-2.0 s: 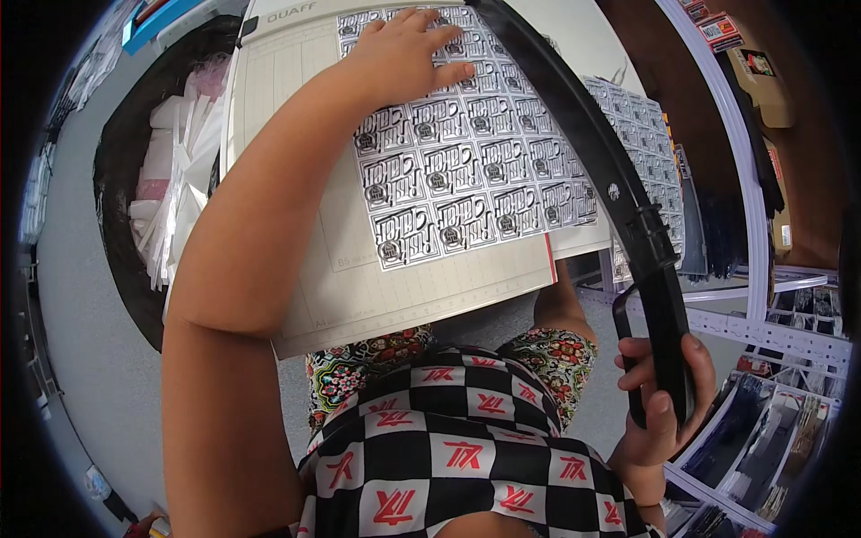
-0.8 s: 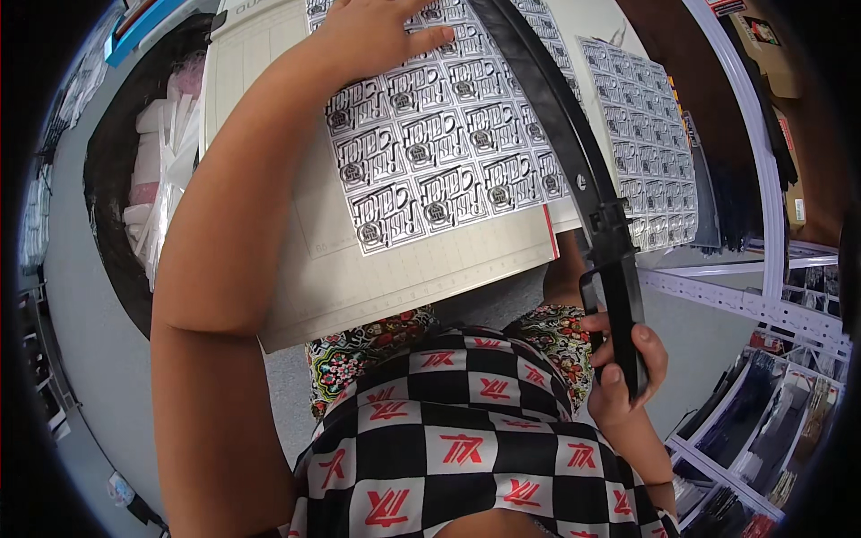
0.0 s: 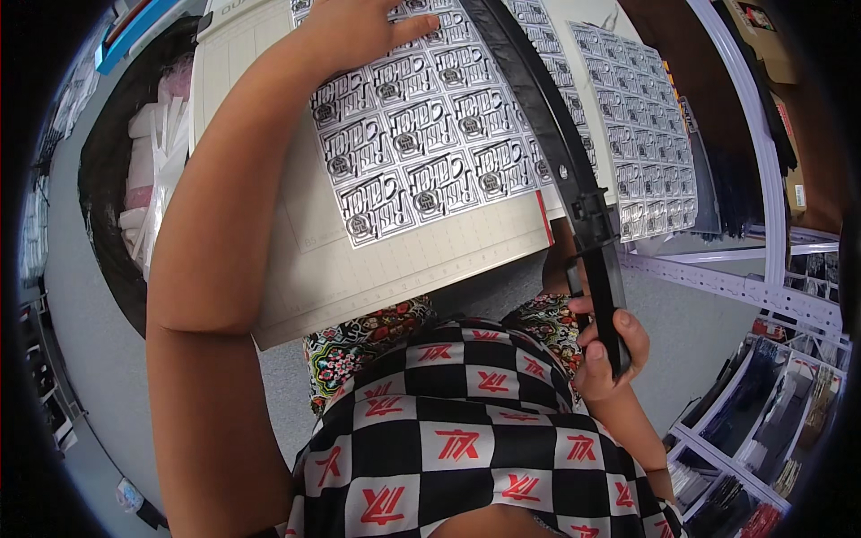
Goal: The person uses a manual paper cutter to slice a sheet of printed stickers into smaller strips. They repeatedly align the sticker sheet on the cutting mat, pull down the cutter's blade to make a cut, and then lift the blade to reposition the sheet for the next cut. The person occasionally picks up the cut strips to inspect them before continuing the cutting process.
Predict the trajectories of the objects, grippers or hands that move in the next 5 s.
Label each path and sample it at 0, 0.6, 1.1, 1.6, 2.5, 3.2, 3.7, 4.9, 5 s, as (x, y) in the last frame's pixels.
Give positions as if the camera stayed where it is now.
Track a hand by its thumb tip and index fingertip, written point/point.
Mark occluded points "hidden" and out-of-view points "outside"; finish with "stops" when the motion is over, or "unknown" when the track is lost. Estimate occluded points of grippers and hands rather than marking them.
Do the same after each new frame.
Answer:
black paper cutter blade arm: (579, 192) (570, 190) (566, 181) (568, 183) (562, 181) (564, 185) (564, 183) (570, 200) (565, 204)
right hand: (591, 347)/(618, 308) (581, 333)/(605, 285) (585, 278)/(597, 208) (584, 277)/(595, 209) (575, 276)/(586, 211) (579, 273)/(591, 209) (577, 272)/(590, 207) (516, 298)/(634, 182) (520, 301)/(648, 179)

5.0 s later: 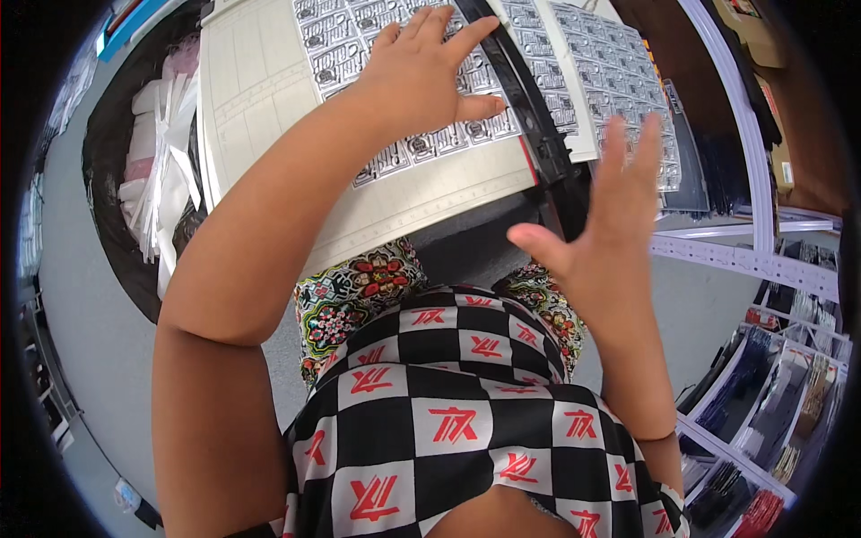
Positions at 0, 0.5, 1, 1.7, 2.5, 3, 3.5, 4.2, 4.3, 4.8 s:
black paper cutter blade arm: (545, 137) (542, 130) (632, 47) (615, 77) (606, 82) (598, 100) (576, 117) (565, 124) stops
printed sticker sheet: hidden (400, 50) (411, 55) (466, 44) (465, 47) (466, 45) (455, 50) stops
right hand: (508, 234)/(619, 114) (557, 223)/(571, 145) (694, 139)/(662, 26) (674, 178)/(651, 69) (661, 184)/(642, 77) (639, 198)/(628, 94) (610, 209)/(604, 117) (589, 213)/(595, 127) stops

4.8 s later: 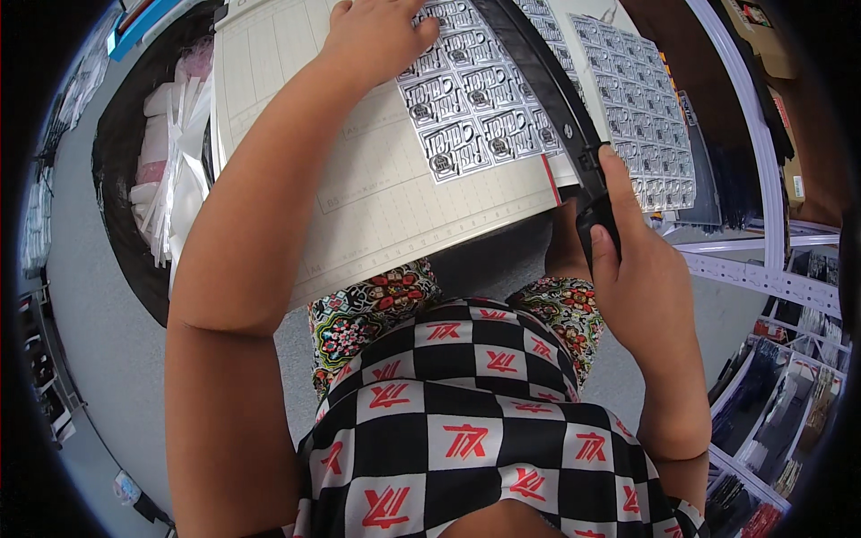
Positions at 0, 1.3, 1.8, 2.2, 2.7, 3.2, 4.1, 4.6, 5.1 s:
black paper cutter blade arm: (583, 148) (574, 150) (571, 150) (568, 151) (568, 152) (566, 153) (562, 154) (669, 70) (650, 77)
printed sticker sheet: (474, 66) (473, 68) (484, 72) (481, 73) (482, 77) (483, 80) (461, 81) (450, 66) (497, 51)
left hand: (428, 19)/outside (427, 16)/outside (508, 114)/(473, 33) (511, 109)/(478, 24) unknown
right hand: (603, 235)/(613, 152) (592, 235)/(603, 156) (592, 233)/(596, 160) (586, 235)/(588, 165) (582, 233)/(590, 162) (584, 235)/(590, 165) (575, 236)/(583, 168) (731, 163)/(698, 41) (711, 183)/(689, 77)

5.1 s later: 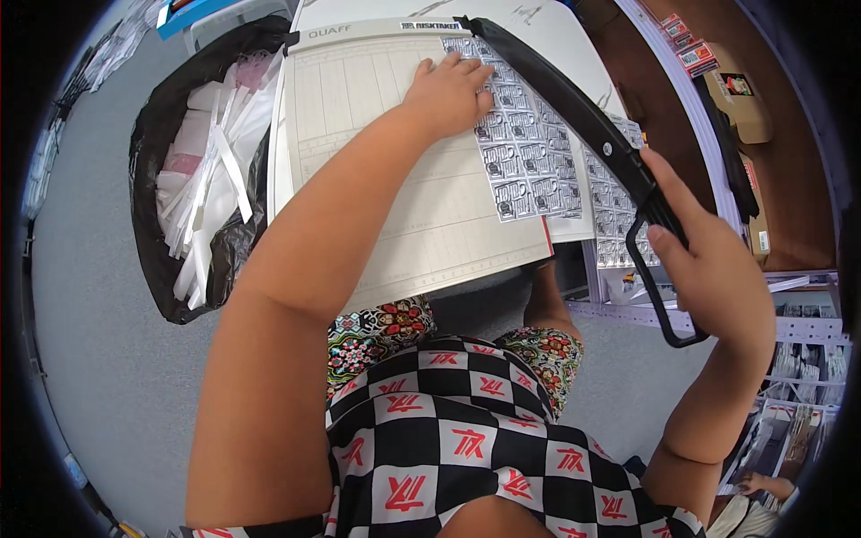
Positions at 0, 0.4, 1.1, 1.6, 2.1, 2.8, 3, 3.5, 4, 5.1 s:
black paper cutter blade arm: (626, 164) (617, 178) (617, 182) (615, 186) (606, 192) (586, 206) (581, 208) (575, 212) (574, 214) (567, 215)
printed sticker sheet: (511, 128) (516, 128) (522, 128) (523, 129) (522, 132) (517, 133) (514, 134) (514, 135) (514, 136) (526, 137)
left hand: (479, 94)/(483, 69) (475, 90)/(477, 67) (476, 87)/(473, 63) (475, 87)/(473, 62) (475, 89)/(473, 64) (472, 87)/(468, 62) (471, 87)/(466, 61) unknown
right hand: (662, 236)/(654, 163) (646, 250)/(644, 175) (653, 257)/(643, 181) (649, 260)/(639, 184) (634, 264)/(629, 191) (604, 279)/(606, 211) (599, 280)/(601, 213) (590, 282)/(594, 219) (587, 281)/(593, 221) (574, 280)/(585, 221)

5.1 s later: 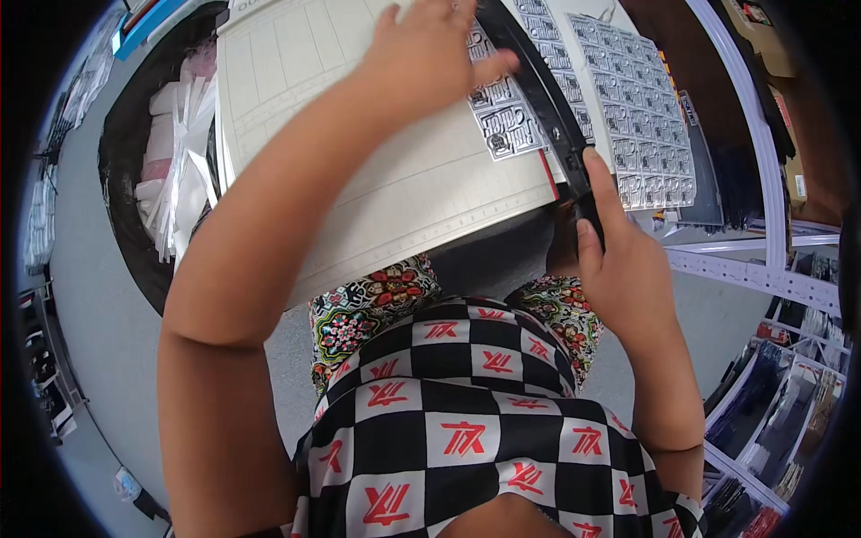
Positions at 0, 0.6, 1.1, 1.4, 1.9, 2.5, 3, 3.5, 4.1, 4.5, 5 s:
black paper cutter blade arm: (568, 145) (561, 147) (560, 146) (558, 146) (559, 146) (559, 157) (560, 159) (548, 159) (660, 86) (638, 91) (638, 91)
printed sticker sheet: (503, 54) hidden hidden hidden (502, 64) (481, 66) (478, 59) (475, 53) (474, 29) (467, 33) (558, 57)
right hand: (587, 227)/(593, 151) (585, 226)/(584, 156) (578, 226)/(584, 154) (583, 227)/(583, 157) (579, 227)/(581, 157) (594, 213)/(675, 108) (551, 220)/(635, 121) (531, 234)/(597, 143) (715, 119)/(685, 94) (532, 118)/(537, 89) (595, 118)/(599, 87)

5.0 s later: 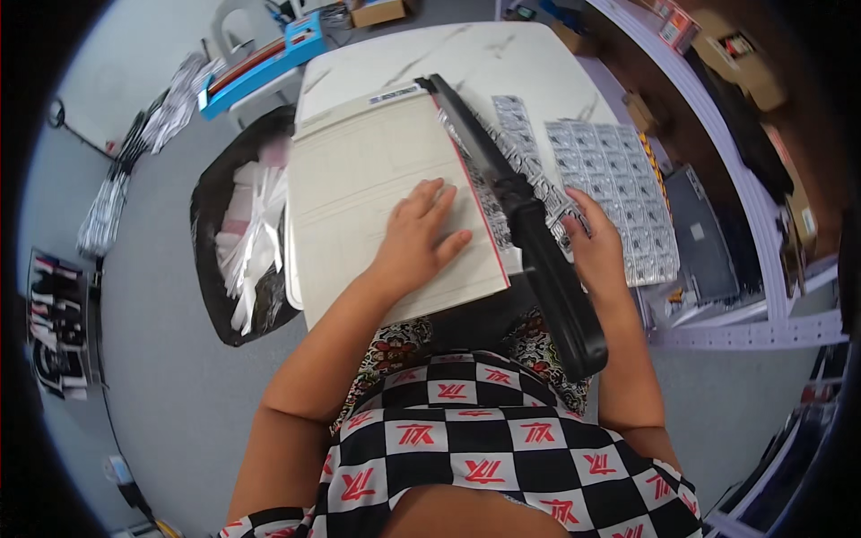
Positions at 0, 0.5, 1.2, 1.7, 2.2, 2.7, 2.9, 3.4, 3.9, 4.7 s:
printed sticker sheet: (530, 172) (556, 202) (556, 196) (552, 202) (548, 209) (551, 204) (548, 194) hidden hidden hidden
printed sticker strip: (519, 137) (519, 137) (519, 137) (519, 137) (519, 137) (537, 164) (533, 159) (553, 153) (541, 142) (547, 149)
printed sticker strip: (490, 202) (490, 202) (485, 202) (482, 202) (504, 210) (524, 218) (520, 225) (531, 227) (536, 230) (538, 238)
left hand: (462, 239)/(449, 190) (455, 253)/(447, 214) (462, 247)/(458, 207) (468, 237)/(466, 202) (492, 231)/(520, 212) (512, 225)/(522, 202) (515, 215)/(519, 192) (516, 219)/(518, 197) (519, 219)/(524, 202) (515, 220)/(524, 193)
right hand: (566, 220)/(569, 191) (572, 222)/(581, 199) (513, 239)/(523, 218) (520, 251)/(530, 224) (542, 247)/(545, 237) (550, 222)/(566, 202) (556, 209)/(573, 190) (575, 184)/(573, 170) (556, 172)/(560, 149) (547, 174)/(564, 148)

